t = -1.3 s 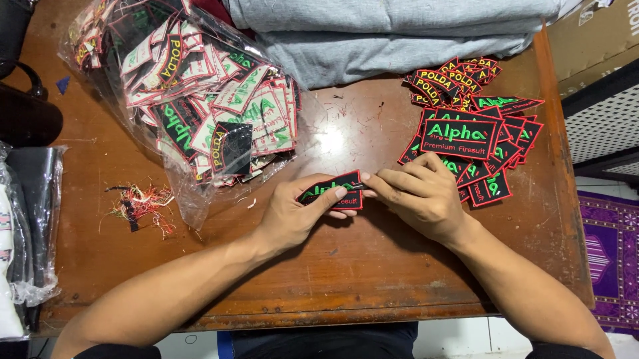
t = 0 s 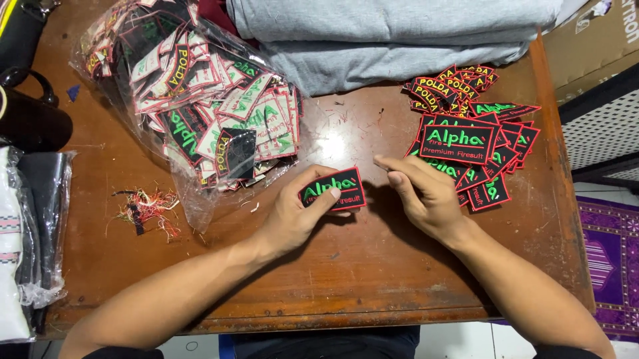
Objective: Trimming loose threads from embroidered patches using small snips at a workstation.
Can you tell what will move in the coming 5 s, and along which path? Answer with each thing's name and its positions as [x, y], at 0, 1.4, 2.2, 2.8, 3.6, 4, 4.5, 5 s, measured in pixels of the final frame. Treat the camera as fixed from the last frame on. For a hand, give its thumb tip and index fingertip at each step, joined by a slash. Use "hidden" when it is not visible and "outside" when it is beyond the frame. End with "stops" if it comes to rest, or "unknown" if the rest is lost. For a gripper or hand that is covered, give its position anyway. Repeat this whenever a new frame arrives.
black Alpha patch with red border: [333, 190] [361, 177] [382, 173] [392, 163] [390, 163] [379, 178] [369, 189] [387, 178]
small thread snips: [384, 168] [417, 174] [435, 167] [447, 161] [446, 162] [429, 169] [413, 171] [430, 159]
left hand: [342, 191]/[347, 179] [307, 163]/[331, 171] [319, 172]/[337, 166] [331, 176]/[337, 189] [302, 155]/[319, 178] [345, 202]/[349, 180] [339, 189]/[338, 191] [303, 155]/[311, 160]
right hand: [391, 170]/[376, 160] [391, 168]/[394, 184] [411, 157]/[408, 174] [426, 149]/[419, 165] [424, 150]/[417, 165] [405, 160]/[403, 176] [392, 168]/[392, 186] [409, 155]/[405, 175]

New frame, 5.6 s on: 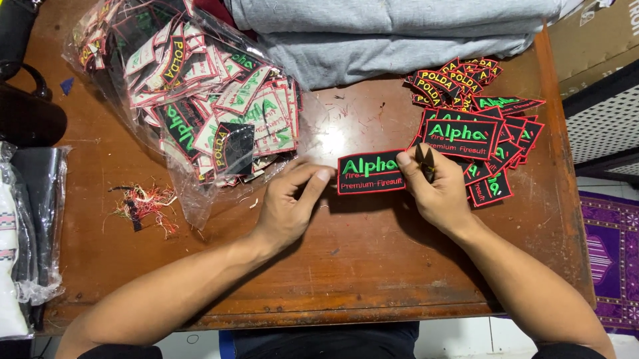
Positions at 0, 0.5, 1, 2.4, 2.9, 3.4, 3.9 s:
small thread snips: [425, 164] [428, 163] [422, 170] [415, 171] [395, 179] [364, 192] [365, 195]
left hand: [324, 173]/[337, 174] [327, 186]/[343, 167] [331, 182]/[340, 184] [341, 190]/[336, 160] [341, 187]/[342, 174] [342, 193]/[348, 178] [344, 195]/[349, 182]
right hand: [403, 154]/[399, 173] [404, 156]/[401, 174] [398, 160]/[398, 180] [392, 164]/[391, 182] [389, 183]/[387, 164] [369, 194]/[366, 176] [371, 196]/[363, 183]

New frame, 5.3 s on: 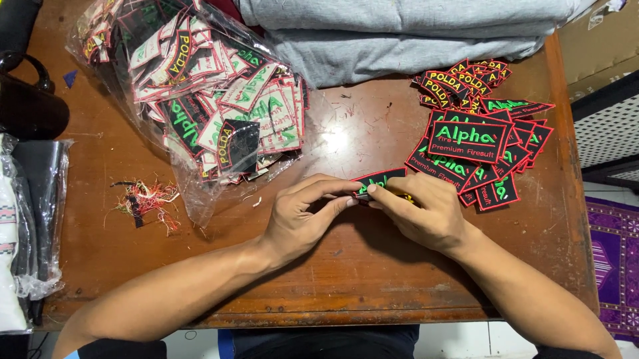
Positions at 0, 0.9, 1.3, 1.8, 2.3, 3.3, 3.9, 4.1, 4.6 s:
black Alpha patch with red border: [378, 184] [379, 185] [379, 186] [376, 171] [374, 167] [365, 177] [365, 181] [357, 170] [359, 169]
small thread snips: [373, 197] [374, 198] [375, 195] [407, 175] [422, 161] [419, 169] [417, 169] [416, 162] [379, 190]
left hand: [352, 198]/[358, 186] [353, 199]/[360, 185] [354, 199]/[360, 186] [349, 191]/[346, 158] [348, 192]/[343, 152] [320, 161]/[341, 166] [349, 188]/[350, 180] [339, 177]/[336, 167] [347, 187]/[346, 167]
right hand: [378, 198]/[370, 189] [378, 199]/[369, 190] [379, 194]/[371, 185] [397, 179]/[399, 155] [404, 159]/[403, 162] [402, 166]/[399, 178] [400, 165]/[396, 173] [418, 159]/[411, 138] [371, 193]/[366, 173]

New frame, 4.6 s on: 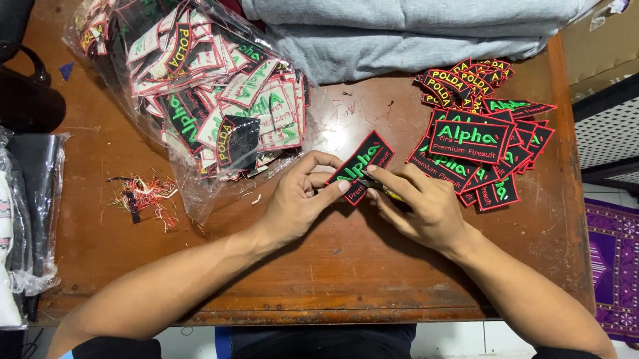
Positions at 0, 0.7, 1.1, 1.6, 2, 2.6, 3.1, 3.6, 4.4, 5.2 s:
small thread snips: [380, 188] [381, 187] [380, 186] [379, 185] [385, 189] [379, 190] [379, 188] [376, 184] [396, 187] [380, 185]
left hand: [348, 186]/[348, 165] [347, 183]/[356, 162] [350, 185]/[359, 165] [350, 184]/[359, 164] [349, 185]/[358, 166] [349, 183]/[351, 166] [347, 181]/[347, 166] [358, 186]/[351, 169] [352, 188]/[348, 174] [355, 186]/[357, 178]
right hand: [372, 191]/[368, 171] [373, 188]/[368, 168] [377, 187]/[368, 167] [377, 186]/[368, 169] [375, 190]/[361, 176] [371, 189]/[363, 176] [376, 190]/[367, 176] [376, 186]/[369, 170] [389, 188]/[378, 178] [377, 190]/[369, 179]

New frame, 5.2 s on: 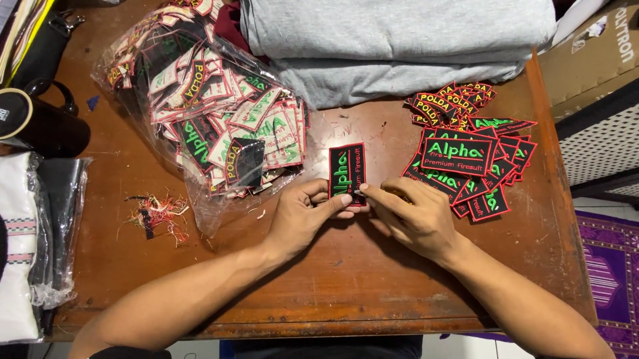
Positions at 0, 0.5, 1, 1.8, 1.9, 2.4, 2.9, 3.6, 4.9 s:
black Alpha patch with red border: [347, 177] [349, 178] [348, 178] [348, 179] [348, 180] [347, 176] [353, 184] [365, 196] [367, 192]
small thread snips: [373, 196] [370, 197] [370, 197] [370, 197] [370, 197] [380, 195] [403, 184] [421, 186] [423, 187]
left hand: [351, 198]/[353, 191] [352, 199]/[354, 194] [354, 200]/[355, 194] [355, 202]/[357, 192] [355, 202]/[357, 193] [350, 198]/[352, 191] [350, 202]/[351, 201] [359, 217]/[357, 207] [354, 208]/[356, 201]
right hand: [371, 201]/[364, 191] [369, 201]/[362, 190] [369, 200]/[360, 189] [367, 202]/[360, 190] [367, 202]/[360, 190] [375, 198]/[365, 189] [404, 188]/[391, 170] [391, 184]/[389, 182] [398, 182]/[393, 178]

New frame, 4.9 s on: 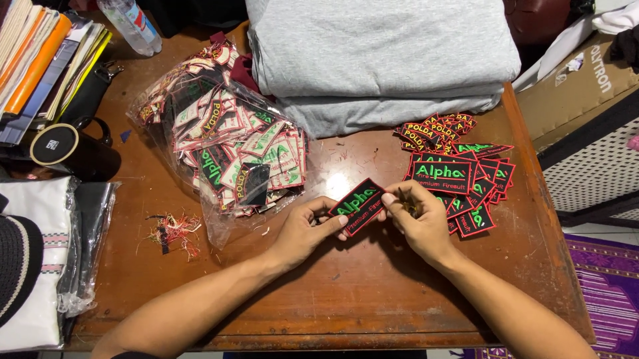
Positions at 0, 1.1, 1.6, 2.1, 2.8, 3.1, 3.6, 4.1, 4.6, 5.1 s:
black Alpha patch with red border: [358, 207] [362, 205] [364, 199] [373, 193] [364, 198] [356, 196] stops
small thread snips: [408, 202] [412, 200] [415, 195] [424, 189] [414, 192] [399, 179] [361, 208] stops
left hand: [347, 221]/[349, 215] [347, 222]/[351, 220] [344, 217]/[350, 218] [341, 214]/[343, 201] [338, 204]/[343, 207] [334, 203]/[339, 206] [336, 203]/[341, 205] [338, 206]/[342, 205] stops
right hand: [386, 198]/[382, 195] [389, 194]/[385, 189] [393, 189]/[390, 184] [403, 184]/[399, 178] [392, 188]/[389, 183] [405, 186]/[399, 178] [361, 219]/[355, 202] stops

